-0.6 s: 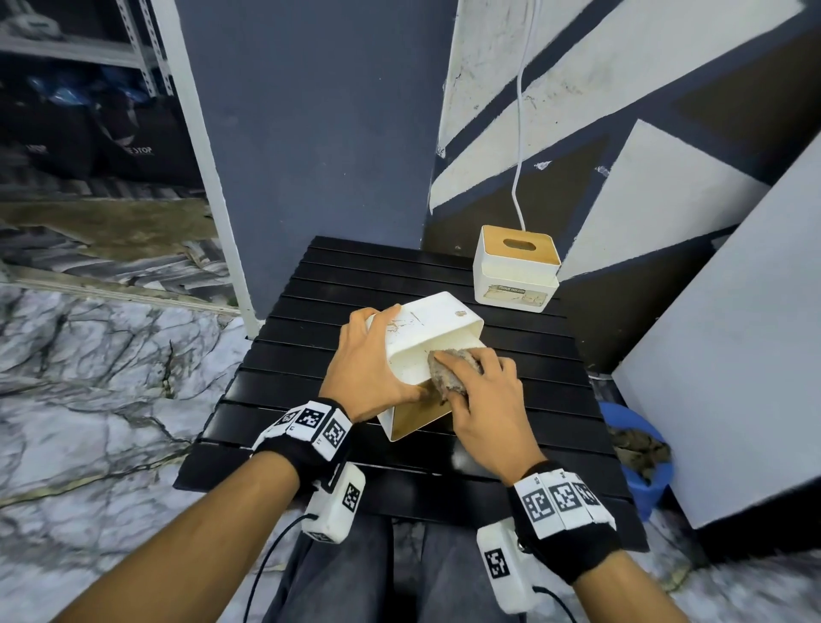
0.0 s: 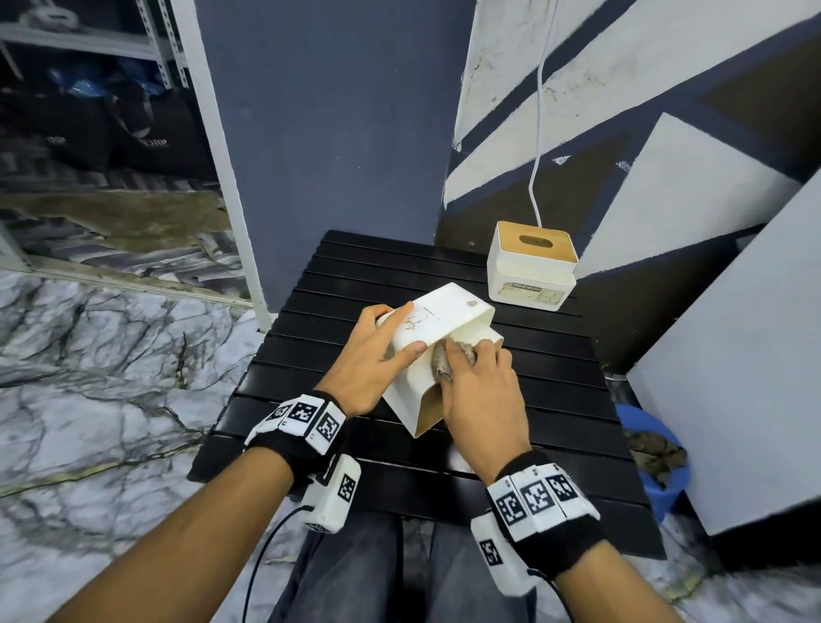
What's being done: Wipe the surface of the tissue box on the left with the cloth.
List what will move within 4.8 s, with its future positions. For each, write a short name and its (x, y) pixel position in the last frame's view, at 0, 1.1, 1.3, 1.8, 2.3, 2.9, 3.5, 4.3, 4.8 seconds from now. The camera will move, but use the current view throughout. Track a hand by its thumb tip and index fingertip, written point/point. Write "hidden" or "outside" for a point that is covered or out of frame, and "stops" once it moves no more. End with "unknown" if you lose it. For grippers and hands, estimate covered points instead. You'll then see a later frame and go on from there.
grey-brown cloth: (449, 358) (418, 363) (438, 352) (424, 359) (427, 355) (423, 373) (423, 356) (498, 354) (412, 351)
left hand: (416, 341)/(407, 302) (407, 333)/(403, 296) (407, 335)/(404, 297) (405, 334)/(406, 297) (407, 334)/(405, 297) (406, 332)/(406, 296) (405, 332)/(404, 296) (401, 319)/(398, 294) (393, 312)/(403, 316)
right hand: (445, 378)/(452, 345) (409, 389)/(402, 354) (432, 368)/(429, 336) (413, 366)/(411, 342) (424, 362)/(424, 339) (418, 386)/(408, 359) (407, 370)/(410, 340) (502, 342)/(497, 321) (395, 373)/(391, 339)

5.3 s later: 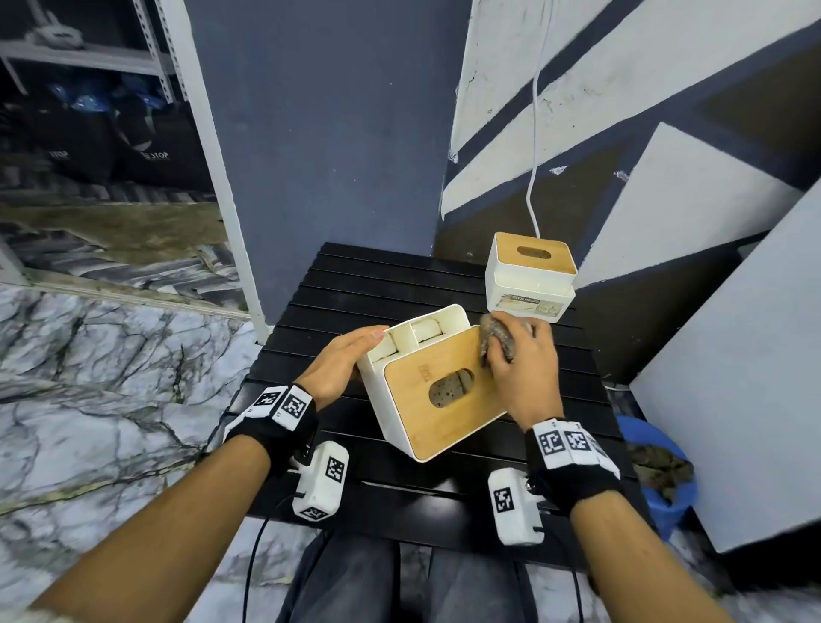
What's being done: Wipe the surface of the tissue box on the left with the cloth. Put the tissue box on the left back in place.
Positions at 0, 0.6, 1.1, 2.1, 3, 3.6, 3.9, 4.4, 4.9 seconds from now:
white tissue box with wooden lid: (434, 383) (407, 378) (405, 385) (430, 376) (401, 373) (379, 368) (362, 337) (361, 286) (365, 255)
grey-brown cloth: (495, 338) (506, 419) (527, 426) (527, 426) (527, 426) (527, 426) (527, 426) (527, 426) hidden
left hand: (375, 332)/(394, 330) (338, 347)/(361, 357) (342, 360)/(354, 379) (397, 372)/(405, 328) (372, 411)/(374, 361) (342, 406)/(343, 359) (326, 372)/(328, 330) (330, 313)/(331, 279) (339, 275)/(337, 246)
right hand: (491, 341)/(493, 312) (493, 409)/(496, 389) (404, 410)/(448, 356) (385, 425)/(420, 378) (432, 424)/(430, 366) (413, 409)/(407, 368) (392, 374)/(388, 339) (386, 314)/(385, 283) (385, 279)/(386, 253)

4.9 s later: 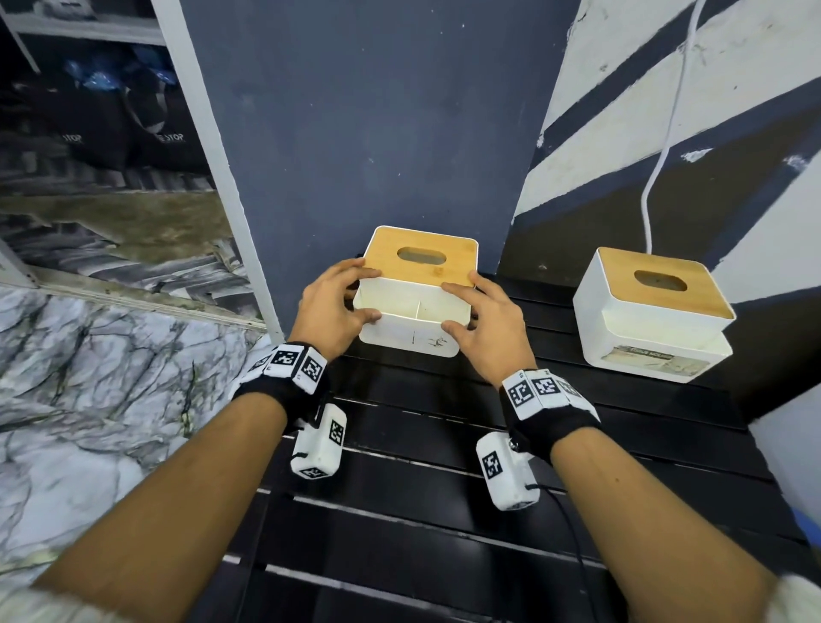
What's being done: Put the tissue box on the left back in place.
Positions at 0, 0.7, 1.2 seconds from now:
white tissue box with wooden lid: (417, 289) (420, 273) (421, 272)
left hand: (380, 317)/(377, 275) (384, 299)/(383, 259) (384, 301)/(383, 252)
right hand: (445, 325)/(447, 286) (445, 307)/(447, 268) (447, 302)/(450, 261)

